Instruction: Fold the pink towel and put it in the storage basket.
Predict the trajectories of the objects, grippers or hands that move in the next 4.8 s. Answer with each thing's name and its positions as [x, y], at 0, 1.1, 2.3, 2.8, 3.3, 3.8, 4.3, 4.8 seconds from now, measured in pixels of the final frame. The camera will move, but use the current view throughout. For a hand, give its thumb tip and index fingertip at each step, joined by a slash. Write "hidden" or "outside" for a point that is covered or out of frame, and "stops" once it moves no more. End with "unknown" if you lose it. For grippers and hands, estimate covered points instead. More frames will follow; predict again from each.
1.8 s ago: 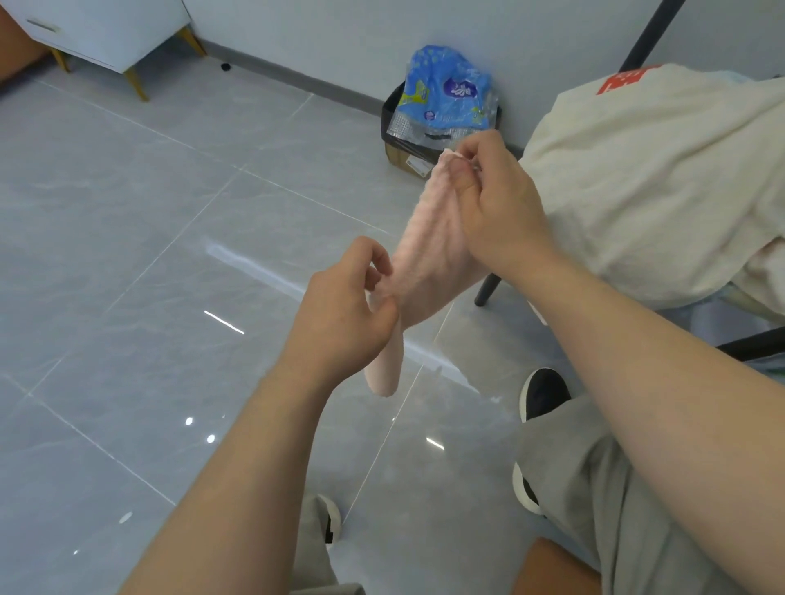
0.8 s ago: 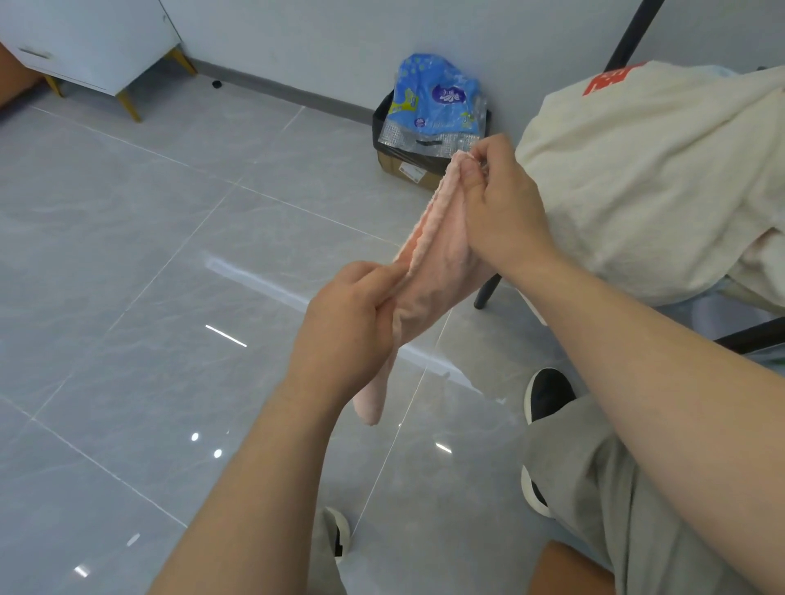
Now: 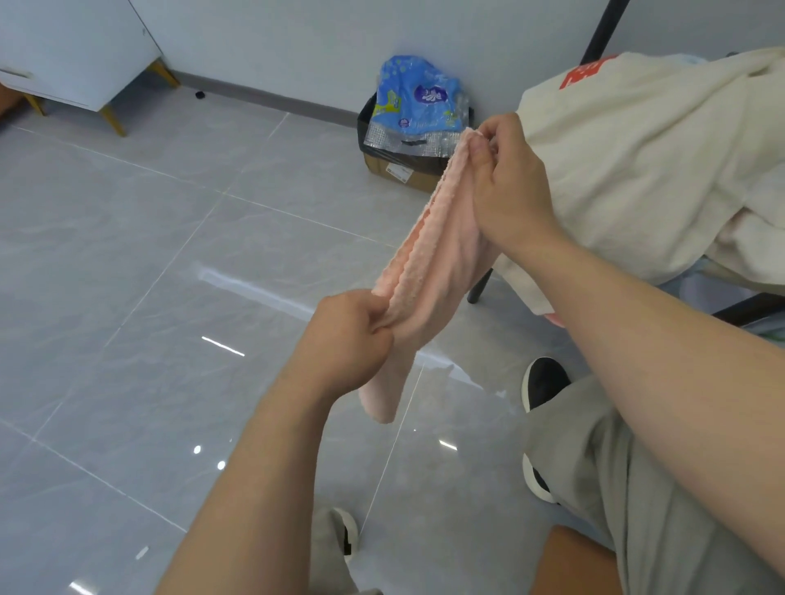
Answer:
light pink towel: [435, 264] [402, 255] [393, 285] [383, 261] [382, 276] [399, 299] [394, 324] [392, 349]
left hand: [370, 333]/[361, 334] [295, 320]/[293, 313] [244, 297]/[239, 278] [235, 261]/[241, 235] [260, 292]/[244, 265] [324, 287]/[308, 236] [370, 293]/[366, 231] [394, 317]/[369, 236]
right hand: [479, 133]/[480, 141] [534, 113]/[535, 121] [492, 198]/[488, 185] [494, 173]/[469, 157] [497, 183]/[475, 168] [443, 225]/[423, 191] [376, 275]/[354, 243] [409, 294]/[363, 255]

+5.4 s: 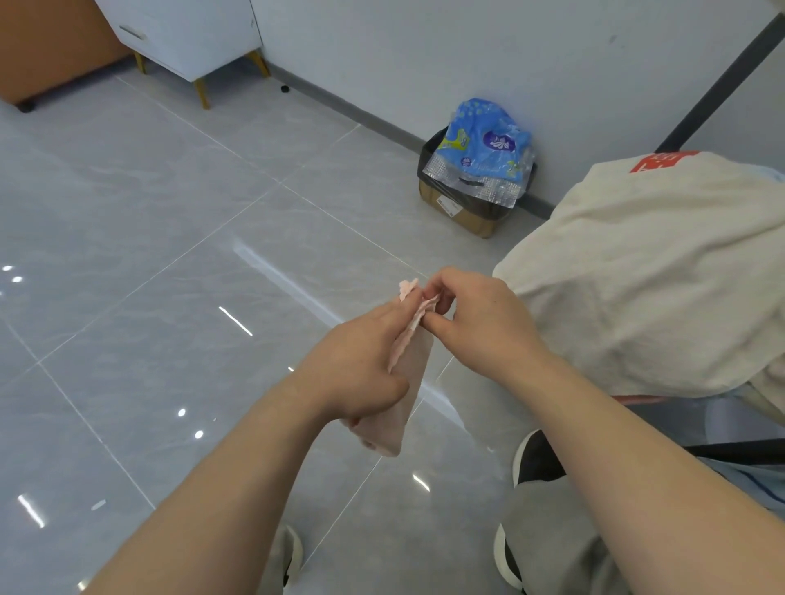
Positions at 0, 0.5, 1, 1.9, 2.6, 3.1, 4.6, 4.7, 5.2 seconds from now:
light pink towel: [405, 374] [409, 364] [406, 367] [398, 366] [393, 346] [391, 361] [395, 354] [395, 352] [403, 333]
left hand: [397, 373]/[429, 273] [397, 378]/[411, 262] [393, 377]/[411, 266] [359, 350]/[388, 308] [381, 310]/[368, 309] [397, 322]/[382, 321] [372, 352]/[365, 350] [362, 349]/[365, 346] [345, 360]/[366, 356]
right hand: [422, 309]/[427, 301] [418, 316]/[416, 283] [420, 318]/[413, 295] [439, 326]/[446, 323] [445, 342]/[431, 330] [410, 338]/[426, 336] [397, 304]/[409, 301] [401, 298]/[412, 297] [428, 273]/[438, 275]

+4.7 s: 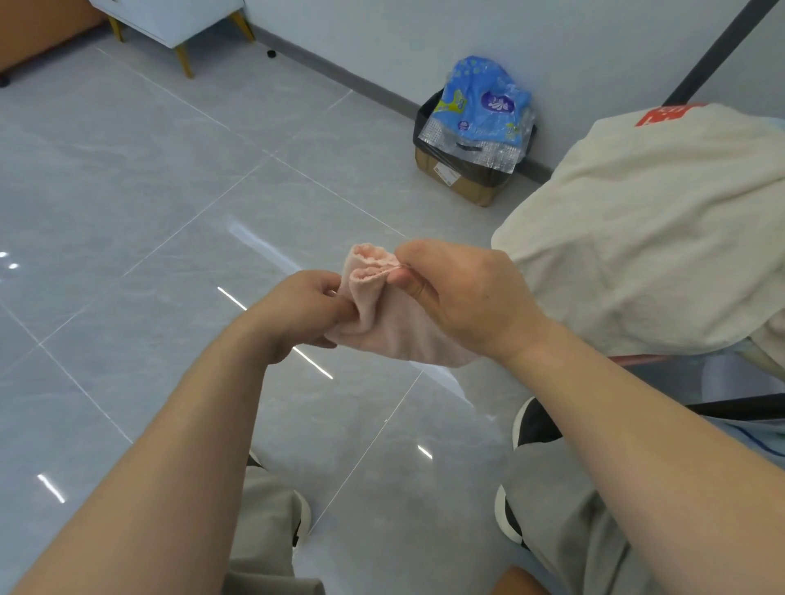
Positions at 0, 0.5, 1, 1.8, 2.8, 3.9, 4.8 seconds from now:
light pink towel: [392, 317] [400, 298] [410, 281] [427, 286] [390, 283] [409, 290] [400, 225]
left hand: [359, 316]/[362, 313] [343, 328]/[364, 323] [328, 310]/[355, 271] [365, 276]/[373, 287] [365, 240]/[364, 259] [363, 277]/[372, 282] [337, 250]/[339, 220]
right hand: [396, 259]/[408, 260] [423, 232]/[434, 236] [456, 196]/[461, 215] [472, 195]/[476, 220] [439, 293]/[440, 281] [440, 253]/[431, 260] [468, 241]/[448, 212]

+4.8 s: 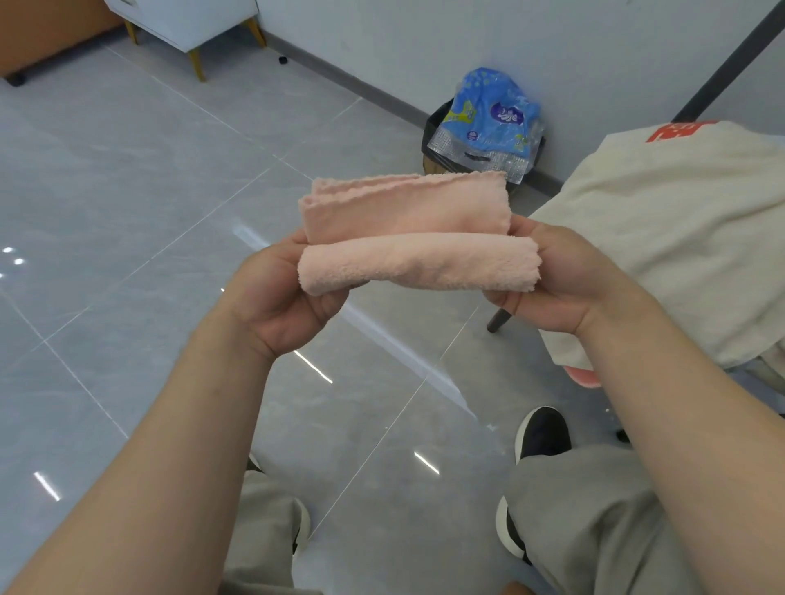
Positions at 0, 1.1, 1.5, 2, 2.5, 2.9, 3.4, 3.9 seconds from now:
light pink towel: [415, 236] [416, 281] [421, 279] [405, 319] [286, 319] outside outside outside
left hand: [351, 258]/[355, 229] [352, 286]/[370, 268] [364, 292]/[376, 262] [361, 329]/[370, 311] [246, 378]/[250, 367] outside outside outside
right hand: [480, 252]/[462, 223] [457, 248]/[457, 263] [469, 290]/[452, 268] [448, 333]/[440, 328] [400, 368]/[384, 356] outside outside outside

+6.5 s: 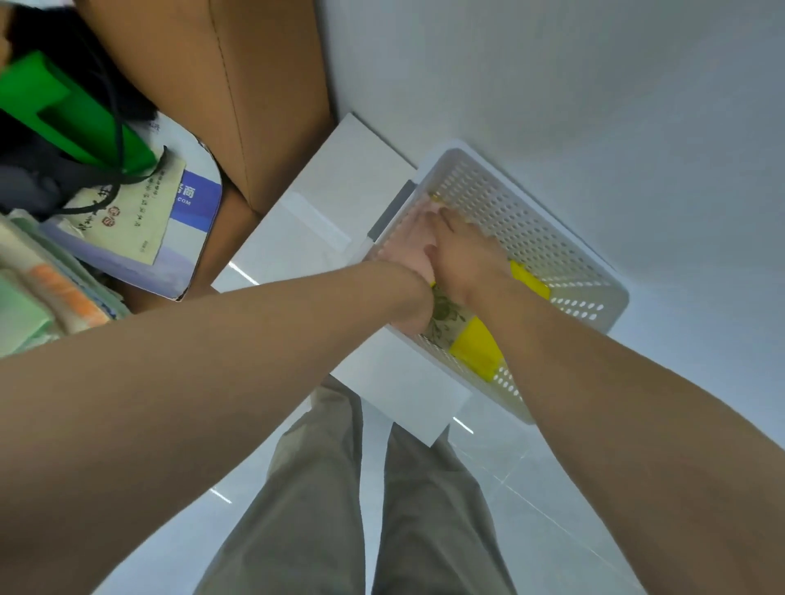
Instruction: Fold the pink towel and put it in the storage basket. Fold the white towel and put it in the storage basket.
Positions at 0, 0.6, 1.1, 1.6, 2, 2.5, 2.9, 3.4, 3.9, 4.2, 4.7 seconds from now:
light pink towel: [411, 239] [672, 501] hidden hidden hidden hidden hidden hidden hidden hidden hidden
left hand: [408, 306]/[398, 311] outside outside outside outside outside outside outside outside outside outside
right hand: [435, 244]/[435, 209] outside outside outside outside outside outside outside outside outside outside

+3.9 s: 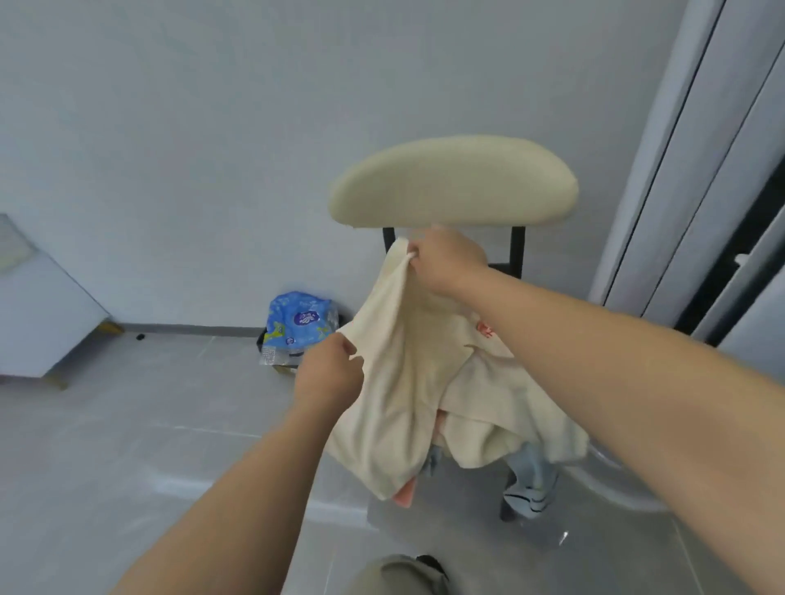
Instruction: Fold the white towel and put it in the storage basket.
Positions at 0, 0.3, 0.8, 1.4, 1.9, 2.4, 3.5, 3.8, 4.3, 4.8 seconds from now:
white towel with red stripe: [395, 368] [405, 370] [369, 352] [278, 312] [194, 375] [113, 425] [78, 454] [40, 426] [143, 446] [143, 409]
left hand: [355, 356]/[354, 353] [398, 356]/[368, 338] [345, 307]/[321, 290] [237, 321]/[230, 288] [69, 385]/[68, 281] outside outside outside outside/[51, 498] [65, 537]/[72, 555]
right hand: [419, 254]/[411, 257] [385, 237]/[387, 243] [341, 175]/[341, 195] [223, 146]/[228, 155] [174, 239]/[113, 223] [94, 192]/[74, 200] [116, 347]/[138, 343] [74, 324]/[118, 338] [31, 318]/[43, 317] [52, 306]/[40, 303]

